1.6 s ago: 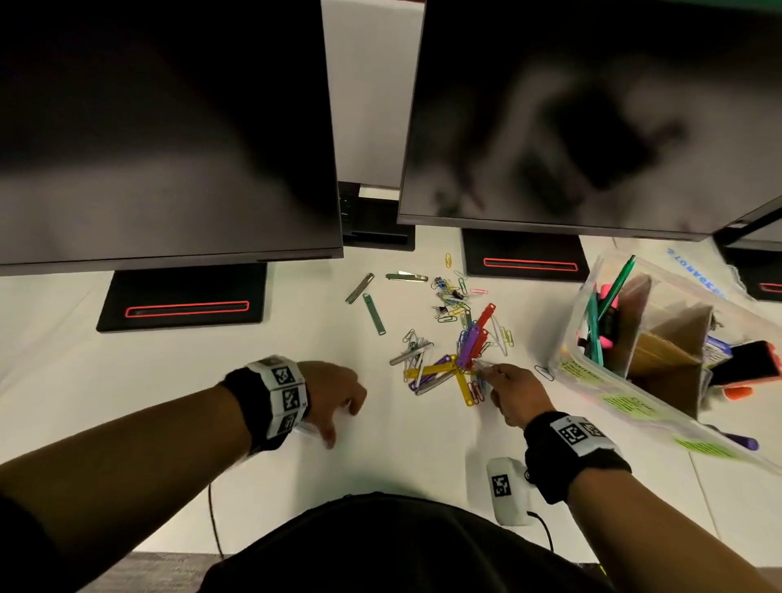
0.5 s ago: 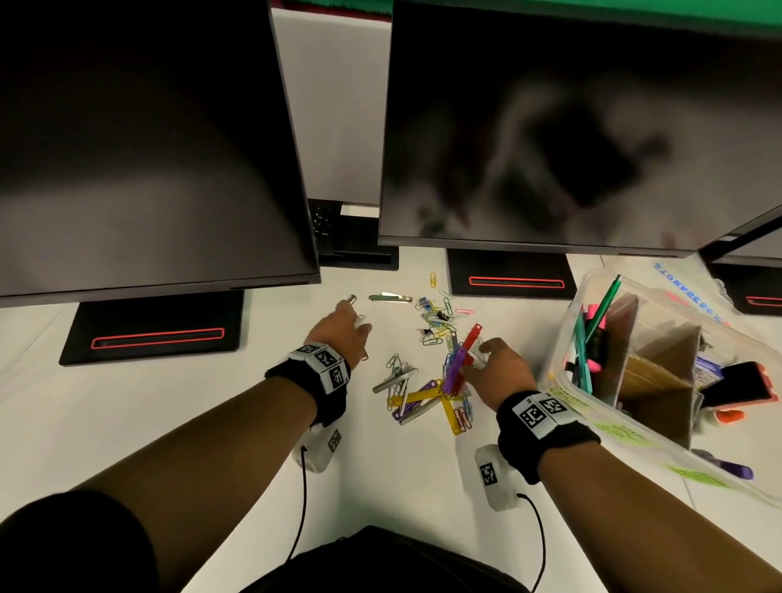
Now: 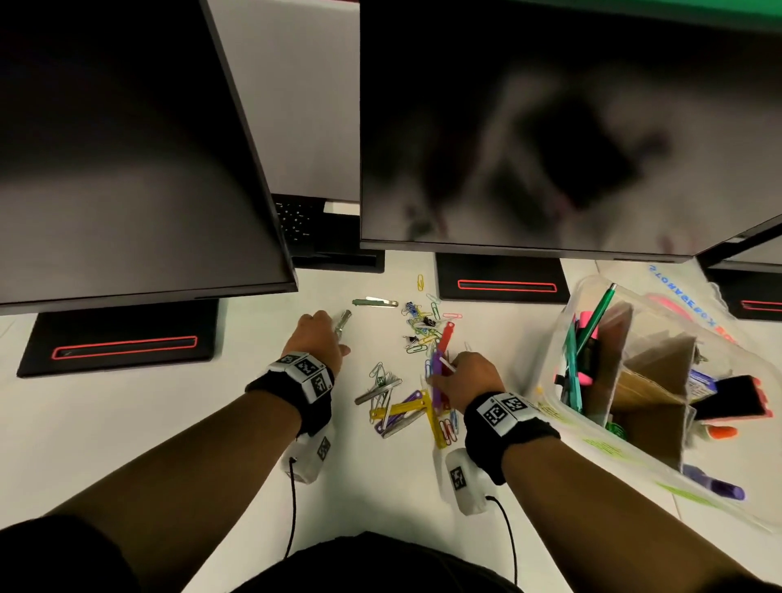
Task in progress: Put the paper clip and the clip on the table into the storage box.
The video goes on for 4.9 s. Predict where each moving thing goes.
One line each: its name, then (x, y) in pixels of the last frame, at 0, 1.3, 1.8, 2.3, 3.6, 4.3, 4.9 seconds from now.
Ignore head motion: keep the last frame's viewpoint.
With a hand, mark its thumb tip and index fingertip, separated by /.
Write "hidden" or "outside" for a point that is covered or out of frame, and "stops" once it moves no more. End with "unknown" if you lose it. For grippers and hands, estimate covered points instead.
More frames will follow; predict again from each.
clear plastic storage box: (654, 394) (654, 394) (654, 394) (671, 388) (649, 404) (631, 390) (634, 401)
silver metal fastener strip: (342, 323) (361, 339) (485, 346) (628, 359) hidden hidden hidden
purple and red fastener strips: (439, 362) (525, 355) (664, 352) hidden hidden hidden hidden
left hand: (346, 346)/(325, 325) (351, 344)/(352, 363) (457, 339)/(462, 358) (596, 344)/(583, 345) (657, 389)/(687, 381) (592, 336)/(631, 335) (390, 417)/(382, 389)
right hand: (429, 375)/(447, 378) (525, 344)/(511, 358) (670, 359)/(666, 365) (642, 456)/(633, 432) (612, 479)/(588, 448) (608, 470)/(582, 439) (443, 435)/(442, 439)

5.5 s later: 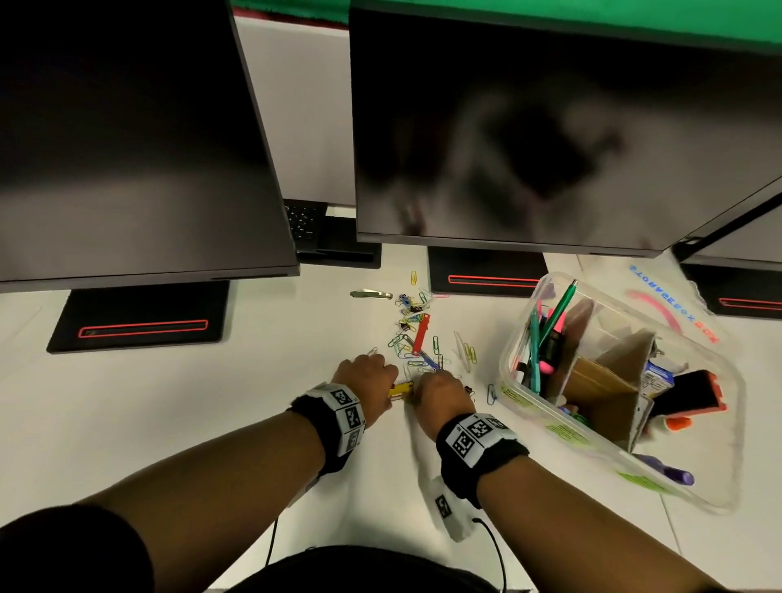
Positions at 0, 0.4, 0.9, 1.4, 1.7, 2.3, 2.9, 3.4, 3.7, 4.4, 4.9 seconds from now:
yellow fastener strips: (424, 358) (423, 332) (419, 324) (398, 342) (392, 347) (377, 356) (342, 374) (375, 373) (384, 356) (615, 340) hidden
purple fastener strip: (372, 382) (355, 371) (332, 354) (328, 388) (328, 388) (328, 388) (328, 388) (328, 388) (328, 388) (328, 388) hidden
gray fastener strip: hidden hidden hidden hidden (299, 376) (313, 378) (319, 384) (326, 374) (330, 365) (367, 328) (448, 318)
left hand: (390, 396)/(386, 373) (359, 378)/(354, 365) (338, 367)/(334, 358) (295, 348)/(321, 345) (297, 344)/(314, 325) (299, 367)/(296, 338) (318, 376)/(329, 362) (324, 362)/(319, 356) (313, 361)/(319, 354) (341, 330)/(357, 337) (431, 320)/(443, 333)
right hand: (416, 386)/(419, 390) (435, 345)/(432, 332) (405, 329)/(427, 339) (402, 346)/(399, 355) (362, 368)/(382, 363) (375, 367)/(379, 372) (337, 382)/(360, 372) (369, 371)/(379, 385) (379, 354)/(379, 367) (623, 354)/(632, 368) (583, 334)/(593, 332)

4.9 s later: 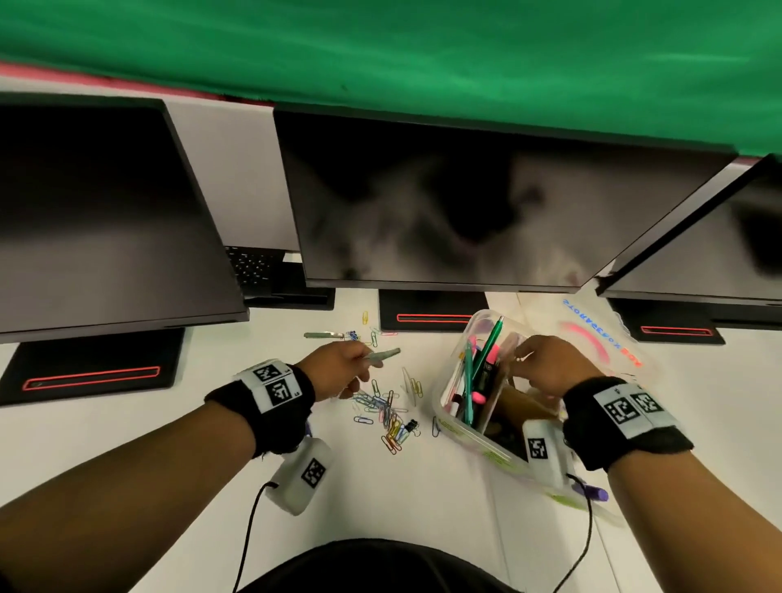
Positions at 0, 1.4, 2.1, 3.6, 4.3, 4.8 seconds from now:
clear plastic storage box: (519, 410) (552, 405) (526, 410) stops
bunch of colored paper clips: (382, 410) (382, 410) (382, 410) (340, 391) (350, 401) (339, 395)
shiny metal clip: (324, 335) (324, 335) (324, 335) (313, 386) (319, 402) (297, 389)
left hand: (369, 358)/(380, 370) (457, 351)/(480, 343) (296, 419)/(319, 400) (303, 369)/(310, 347) (307, 398)/(303, 397) (278, 387)/(287, 385)
right hand: (505, 365)/(515, 363) (523, 472)/(505, 444) (377, 396)/(375, 390) (349, 374)/(357, 342) (367, 398)/(373, 398) (350, 384)/(355, 383)

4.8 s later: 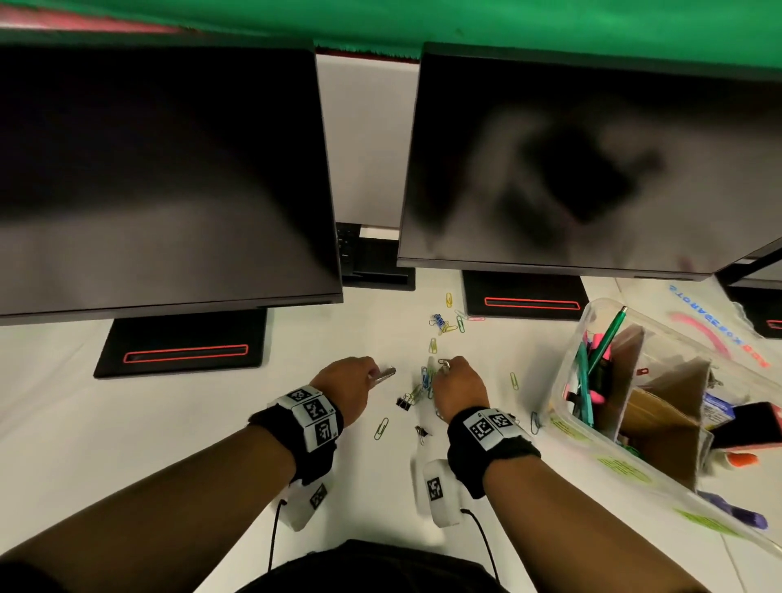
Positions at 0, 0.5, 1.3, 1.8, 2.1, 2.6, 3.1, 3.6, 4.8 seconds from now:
clear plastic storage box: (666, 422) (666, 422) (666, 422) (666, 422) (666, 422) (701, 427) (695, 423) (699, 420) (671, 408)
bunch of colored paper clips: (428, 383) (427, 377) (452, 401) stops
shiny metal clip: (382, 374) (366, 363) (420, 348) (476, 355) (502, 361) (658, 371) hidden hidden hidden
left hand: (369, 373)/(375, 370) (350, 362)/(352, 366) (425, 358)/(413, 377) (480, 367)/(488, 382) (513, 377)/(523, 380) (679, 379)/(661, 355) (689, 402)/(685, 376) (522, 367)/(526, 351) (366, 429)/(368, 400)
right hand: (442, 373)/(444, 371) (427, 383)/(431, 397) (469, 383)/(468, 387) (696, 383)/(693, 380) (650, 381)/(664, 395) (732, 552)/(699, 492) (740, 567)/(706, 504) (680, 474)/(651, 450) (475, 464)/(471, 414)

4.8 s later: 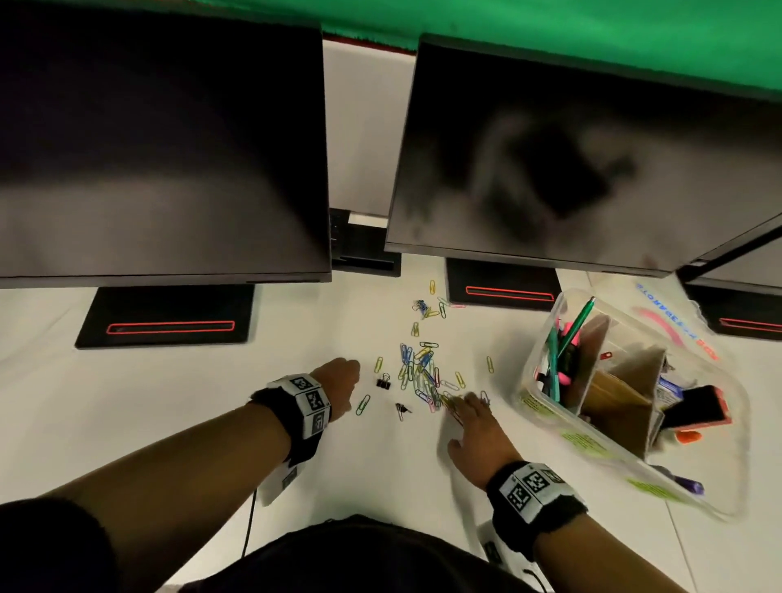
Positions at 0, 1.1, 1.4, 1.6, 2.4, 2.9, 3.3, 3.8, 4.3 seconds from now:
bunch of colored paper clips: (423, 373) (423, 373) (411, 365) (410, 362) (394, 389) (420, 405) (411, 407) (423, 406) (491, 357)
black binder clip: (384, 383) (384, 383) (384, 383) (384, 383) (394, 406) (401, 420) (425, 423) (460, 428) (502, 433)
left hand: (350, 405)/(353, 378) (325, 447)/(333, 361) (354, 429)/(340, 363) (370, 430)/(356, 361) (386, 427)/(366, 345) (407, 445)/(416, 379) (404, 440)/(403, 379) (407, 387)/(411, 385) (474, 345)/(477, 340)
right hand: (452, 439)/(450, 394) (405, 327)/(425, 306) (415, 325)/(437, 309) (409, 321)/(421, 307) (396, 412)/(397, 373) (421, 434)/(432, 382) (415, 433)/(421, 388) (442, 399)/(431, 395) (501, 354)/(508, 358)

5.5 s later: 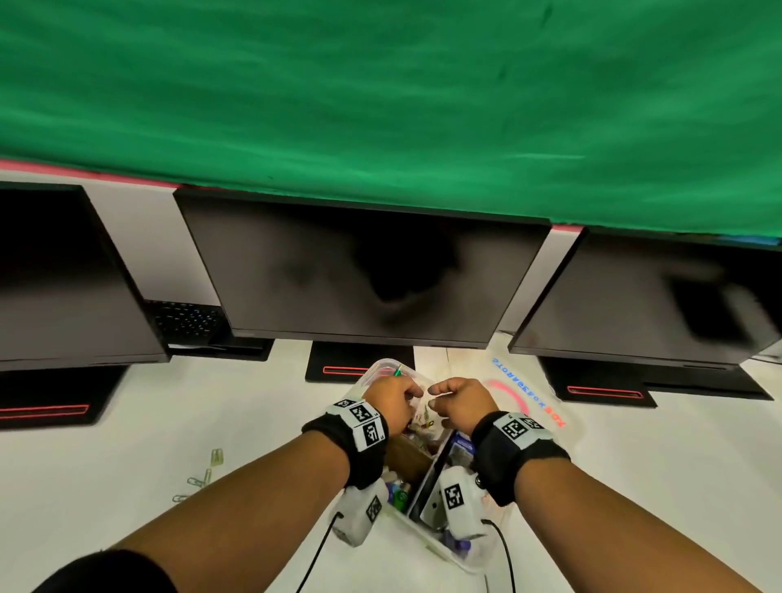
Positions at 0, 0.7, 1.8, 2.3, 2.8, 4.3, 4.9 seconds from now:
bunch of colored paper clips: (424, 410) (223, 493) (231, 468) (235, 477) (236, 451) (412, 427) hidden
left hand: (406, 403)/(420, 390) (212, 449)/(224, 429) (223, 472)/(235, 433) (230, 485)/(236, 465) (227, 444)/(235, 441) (394, 407)/(410, 396) (208, 441)/(218, 429)
right hand: (431, 404)/(427, 394) (258, 432)/(249, 431) (222, 492)/(253, 436) (234, 480)/(238, 474) (254, 449)/(244, 451) (440, 419)/(424, 408) (258, 446)/(247, 445)

